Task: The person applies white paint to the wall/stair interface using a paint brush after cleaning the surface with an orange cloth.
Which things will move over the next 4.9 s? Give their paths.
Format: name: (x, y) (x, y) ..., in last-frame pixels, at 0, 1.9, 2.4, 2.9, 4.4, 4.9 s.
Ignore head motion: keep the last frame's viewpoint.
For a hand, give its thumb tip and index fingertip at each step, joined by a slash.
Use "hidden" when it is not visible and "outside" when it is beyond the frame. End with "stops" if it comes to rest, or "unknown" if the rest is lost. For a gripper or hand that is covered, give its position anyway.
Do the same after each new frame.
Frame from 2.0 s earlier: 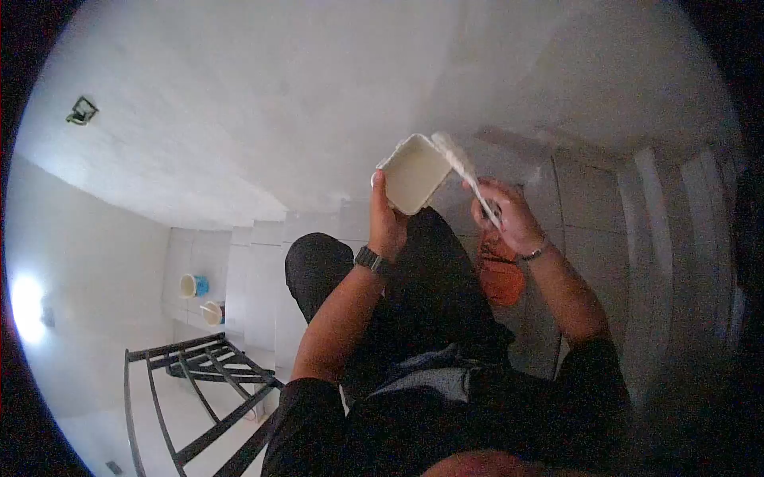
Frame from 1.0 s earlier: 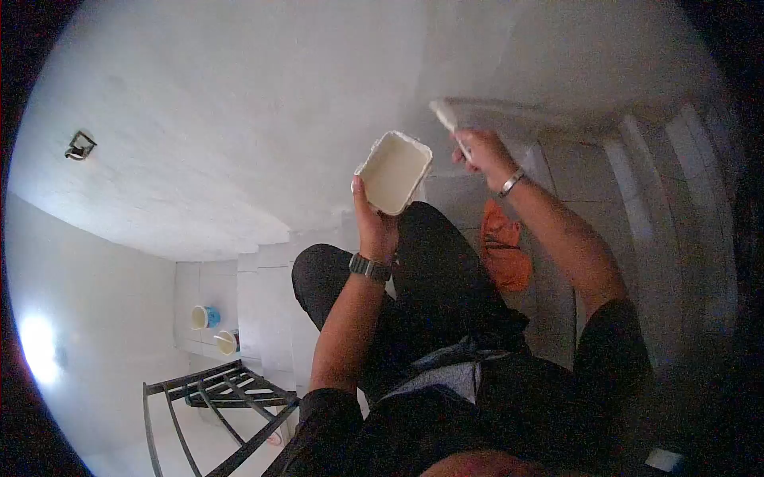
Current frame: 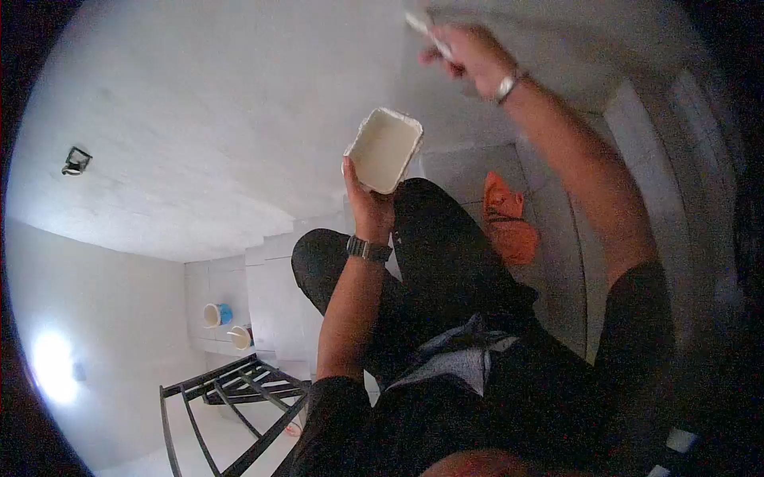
white rectangular paint tub: (383, 150) hidden (399, 150) (396, 148) (399, 142) (429, 138)
white paint brush: (429, 35) hidden (462, 100) hidden (528, 124) (540, 131)

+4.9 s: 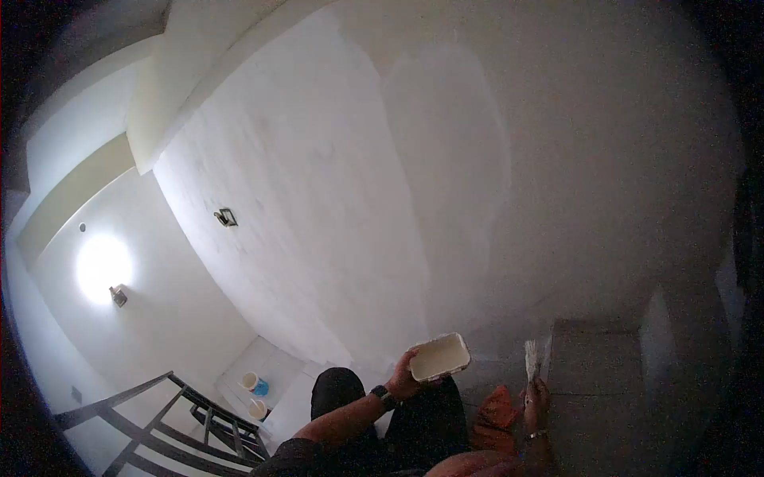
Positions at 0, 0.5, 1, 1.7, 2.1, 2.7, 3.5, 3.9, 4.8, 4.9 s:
white paint brush: (531, 367) (536, 366) (475, 371) (445, 369) (448, 372) (476, 372) (539, 347) (564, 311) (552, 325) (543, 345)
right hand: (536, 383)/(533, 379) (535, 385)/(542, 379) (479, 391)/(477, 374) (455, 386)/(449, 370) (456, 388)/(453, 374) (501, 375)/(493, 378) (547, 366)/(547, 359) (569, 332)/(571, 325) (560, 339)/(561, 334) (550, 352)/(551, 350)

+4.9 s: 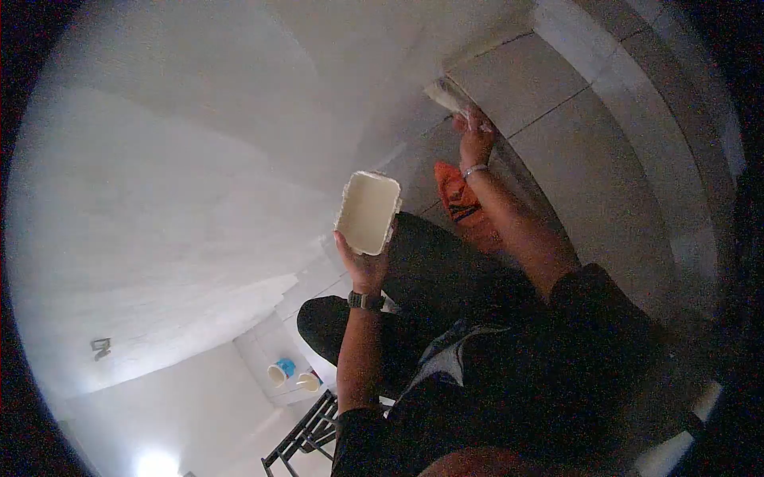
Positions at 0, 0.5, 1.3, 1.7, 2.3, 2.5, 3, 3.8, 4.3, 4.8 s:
white paint brush: (456, 105) (453, 41) (457, 51) (453, 113) (456, 48) (455, 97) (466, 69) (434, 134) (380, 223) (398, 187)
right hand: (473, 108)/(469, 105) (488, 62)/(478, 53) (484, 63)/(473, 61) (468, 116)/(465, 115) (484, 67)/(475, 60) (471, 105)/(466, 103) (487, 80)/(478, 76) (466, 137)/(458, 132) (410, 228)/(389, 223) (420, 176)/(414, 176)

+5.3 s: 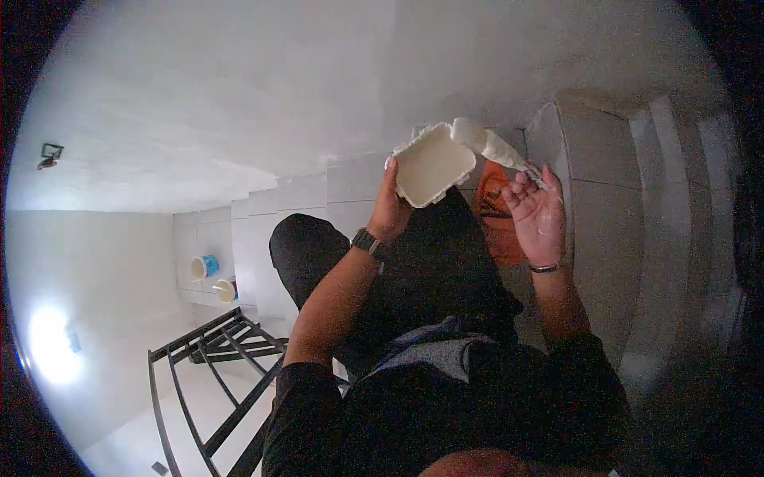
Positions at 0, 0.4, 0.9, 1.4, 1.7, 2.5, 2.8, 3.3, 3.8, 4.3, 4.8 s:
white paint brush: (501, 151) (504, 157) (580, 104) (574, 107) (572, 115) (547, 132) (655, 77) (551, 136) (650, 88) (589, 103) (565, 115)
right hand: (547, 171)/(524, 161) (539, 182)/(524, 175) (603, 135)/(593, 121) (591, 130)/(586, 121) (586, 129)/(579, 124) (561, 141)/(553, 139) (665, 101)/(654, 88) (566, 139)/(558, 136) (660, 117)/(650, 101) (605, 118)/(595, 112) (579, 129)/(570, 125)

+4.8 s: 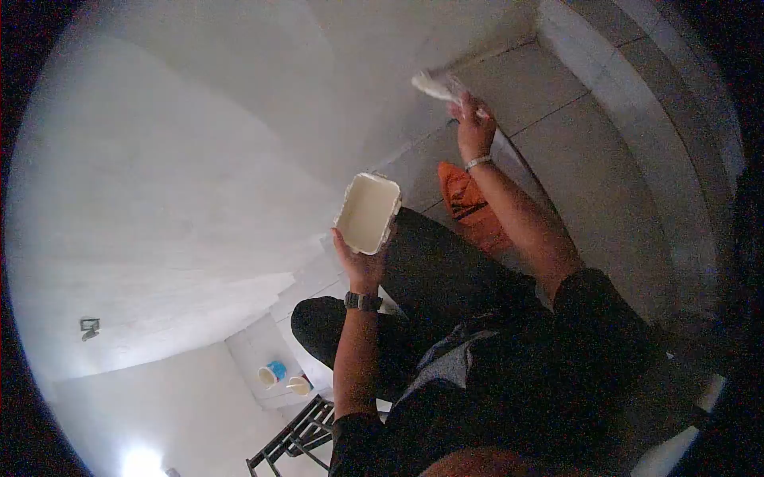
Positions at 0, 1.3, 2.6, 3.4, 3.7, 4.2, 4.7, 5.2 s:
white paint brush: (446, 93) (490, 18) (458, 119) (404, 209) (383, 220) (380, 216) (386, 213) (397, 198)
right hand: (466, 95)/(459, 97) (494, 25)/(488, 15) (474, 116)/(468, 117) (428, 221)/(413, 205) (415, 232)/(393, 221) (412, 223)/(388, 215) (417, 217)/(395, 211) (435, 175)/(423, 187)

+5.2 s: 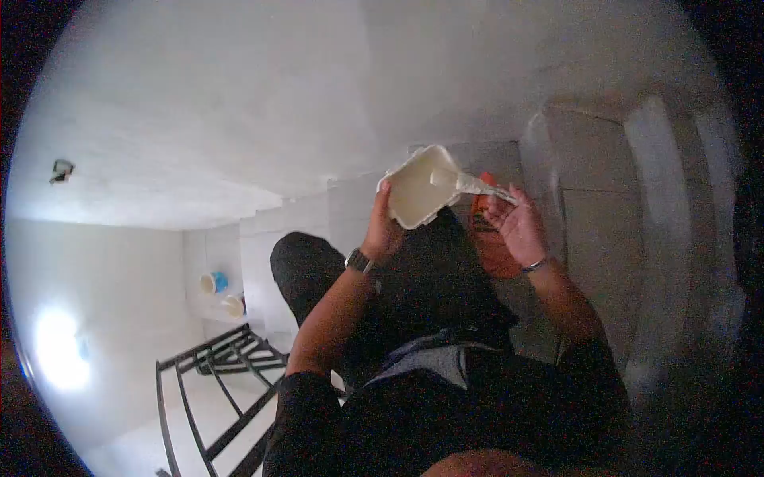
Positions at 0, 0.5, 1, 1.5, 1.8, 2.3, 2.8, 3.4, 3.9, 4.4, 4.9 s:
white paint brush: (472, 185) (513, 172) (604, 75) (599, 85) (578, 99) (615, 72) (547, 125) (605, 132) (572, 131) (592, 92) (586, 103)
left hand: (385, 181)/(415, 175) (392, 182)/(421, 171) (391, 185)/(417, 176) (389, 184)/(419, 174) (388, 184)/(417, 174) (388, 184)/(415, 175) (385, 187)/(404, 176) (388, 188)/(412, 175) (398, 189)/(419, 176) (389, 187)/(413, 176) (388, 188)/(413, 176)
right hand: (518, 186)/(501, 190) (539, 200)/(530, 190) (621, 111)/(615, 99) (614, 103)/(608, 95) (596, 119)/(591, 111) (633, 94)/(625, 81) (548, 145)/(553, 135) (618, 150)/(611, 141) (595, 145)/(583, 139) (611, 114)/(605, 106) (598, 114)/(593, 111)

